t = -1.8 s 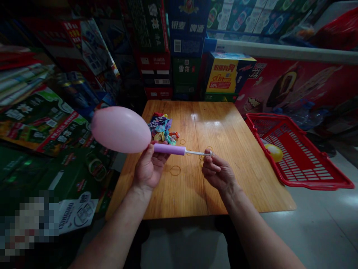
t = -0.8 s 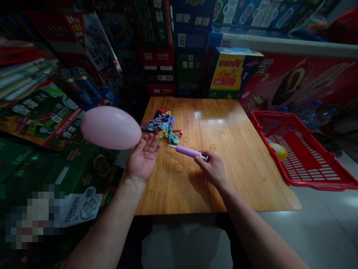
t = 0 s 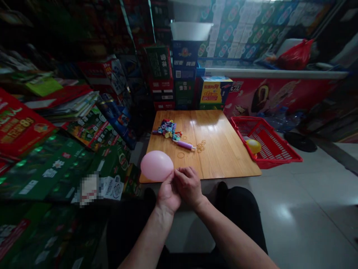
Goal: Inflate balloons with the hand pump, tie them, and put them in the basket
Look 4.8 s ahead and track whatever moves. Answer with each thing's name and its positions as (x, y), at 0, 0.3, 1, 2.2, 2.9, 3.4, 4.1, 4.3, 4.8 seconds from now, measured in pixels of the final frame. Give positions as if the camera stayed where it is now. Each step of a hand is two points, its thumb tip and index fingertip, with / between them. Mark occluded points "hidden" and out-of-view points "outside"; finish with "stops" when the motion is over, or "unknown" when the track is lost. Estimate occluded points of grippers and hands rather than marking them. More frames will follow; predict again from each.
pink balloon: (157, 166) (163, 176) (183, 244) (165, 193) (180, 200) (192, 220) (187, 216) (188, 211) (186, 204)
yellow rubber band: (181, 155) (181, 155) (181, 155) (181, 155) (180, 166) (189, 175) (186, 173) (181, 172) (187, 176)
left hand: (176, 173)/(178, 168) (185, 193)/(186, 190) (194, 236)/(196, 225) (164, 176)/(166, 176) (179, 173)/(178, 172) (192, 185)/(190, 183) (191, 182)/(188, 181) (187, 177)/(181, 171) (183, 180)/(179, 175)
right hand: (177, 175)/(173, 173) (185, 186)/(183, 189) (193, 220)/(194, 225) (181, 155)/(182, 156) (180, 166)/(182, 168) (190, 180)/(193, 183) (191, 176)/(191, 172) (184, 180)/(184, 178) (190, 179)/(195, 179)

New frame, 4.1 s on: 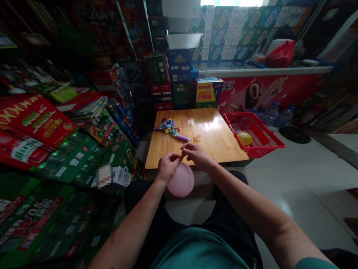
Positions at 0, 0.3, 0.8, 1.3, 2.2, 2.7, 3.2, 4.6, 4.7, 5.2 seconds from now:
pink balloon: (181, 180) (181, 177) (180, 173) (181, 179) (183, 180) (181, 179) (176, 170) (179, 177) (177, 176) (177, 172)
yellow rubber band: (181, 155) (177, 154) (182, 156) (184, 159) hidden hidden hidden (180, 163) (180, 163) hidden
left hand: (183, 158)/(182, 158) (181, 155)/(177, 152) (178, 156)/(175, 154) (183, 159)/(182, 158) (182, 160)/(180, 161) (179, 159)/(178, 157) (179, 155)/(179, 155) (177, 160)/(175, 160) (177, 159)/(176, 159) (182, 161)/(183, 161)
right hand: (183, 152)/(183, 150) (177, 154)/(178, 153) (183, 156)/(187, 156) unknown

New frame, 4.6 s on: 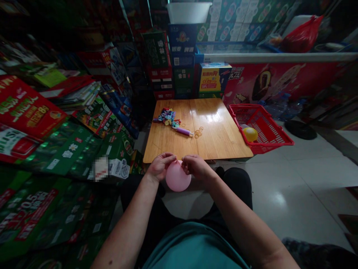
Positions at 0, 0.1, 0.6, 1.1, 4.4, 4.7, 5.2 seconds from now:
pink balloon: (178, 177) (176, 176) (176, 171) (181, 179) (240, 126) stops
left hand: (176, 158)/(174, 157) (177, 157)/(175, 156) (182, 159)/(184, 158) (181, 159)/(186, 154) (207, 146)/(215, 143) (234, 163)/(246, 158) unknown

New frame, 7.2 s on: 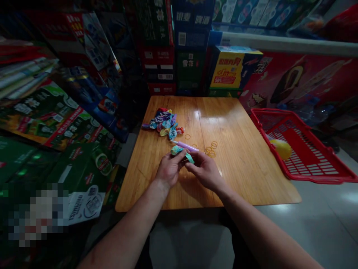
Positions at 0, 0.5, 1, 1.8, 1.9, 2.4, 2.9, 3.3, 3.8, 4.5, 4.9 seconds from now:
purple hand pump: (187, 147) (187, 147) (187, 147) (187, 147) (187, 147) (186, 148) (196, 154) (197, 156) (196, 155) stops
mint green balloon: (180, 152) (187, 154) (171, 145) (169, 156) (171, 156) (168, 146) (167, 144) (171, 144) (173, 143) (176, 144) (176, 145)
left hand: (187, 152)/(187, 152) (186, 150)/(184, 151) (141, 143)/(139, 146) (175, 154)/(177, 161) (175, 153)/(177, 158) (169, 146)/(168, 145) (170, 143)/(168, 144) (175, 143)/(172, 144) (178, 144)/(174, 144) (182, 147)/(181, 147) (182, 149)/(180, 148)
right hand: (188, 161)/(187, 157) (199, 159)/(199, 157) (221, 147)/(224, 152) (175, 160)/(173, 165) (175, 159)/(173, 163) (195, 153)/(196, 152) (204, 160)/(203, 158) (205, 161)/(204, 159) (204, 161)/(203, 162) (202, 160)/(202, 169) (203, 161)/(202, 166)

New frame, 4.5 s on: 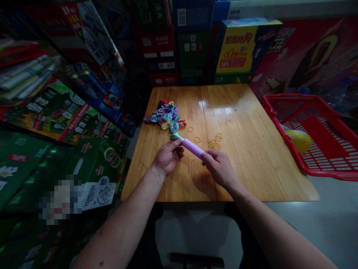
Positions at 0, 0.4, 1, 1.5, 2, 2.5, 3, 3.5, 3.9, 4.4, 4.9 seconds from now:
purple hand pump: (194, 149) (194, 148) (191, 151) (197, 148) (196, 147) (173, 131) (180, 138) (190, 140) (190, 137) (197, 137) (196, 140)
mint green balloon: (176, 137) (176, 138) (172, 142) (175, 137) (176, 136) (153, 129) (153, 133) (167, 135) (168, 135) (165, 134) (162, 133)
left hand: (181, 140)/(180, 140) (181, 142)/(178, 141) (196, 159)/(195, 150) (185, 144)/(183, 142) (184, 141)/(182, 140) (161, 130)/(165, 125) (167, 133)/(170, 131) (175, 136)/(178, 131) (174, 132)/(177, 128) (184, 135)/(185, 129) (178, 134)/(181, 130)
right hand: (202, 154)/(202, 163) (203, 154)/(202, 159) (202, 155)/(202, 161) (206, 154)/(205, 158) (205, 153)/(203, 151) (208, 152)/(202, 150) (209, 147)/(207, 144) (213, 144)/(208, 143) (220, 140)/(218, 140) (217, 139)/(214, 139) (218, 140)/(217, 141)

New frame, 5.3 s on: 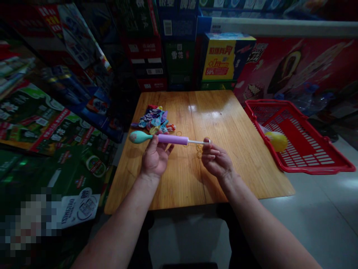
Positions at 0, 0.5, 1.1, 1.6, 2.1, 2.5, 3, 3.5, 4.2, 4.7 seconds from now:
purple hand pump: (173, 140) (180, 144) (181, 143) (182, 144) (180, 142) (173, 139) (179, 141) (181, 143) (172, 141) (178, 142)
mint green balloon: (139, 137) (146, 140) (143, 139) (147, 143) (140, 139) (136, 139) (143, 141) (141, 140) (132, 138) (139, 138)
left hand: (157, 135)/(161, 132) (164, 139)/(168, 135) (165, 140)/(170, 134) (165, 142)/(171, 137) (160, 139)/(166, 135) (159, 136)/(164, 134) (161, 137)/(166, 135) (163, 139)/(169, 135) (154, 136)/(161, 133) (159, 137)/(165, 134)
right hand: (206, 143)/(204, 144) (202, 145)/(200, 141) (200, 146)/(199, 142) (202, 146)/(202, 143) (206, 144)/(206, 140) (209, 143)/(210, 138) (206, 144)/(206, 140) (201, 145)/(201, 141) (205, 144)/(206, 140) (205, 144)/(205, 140)

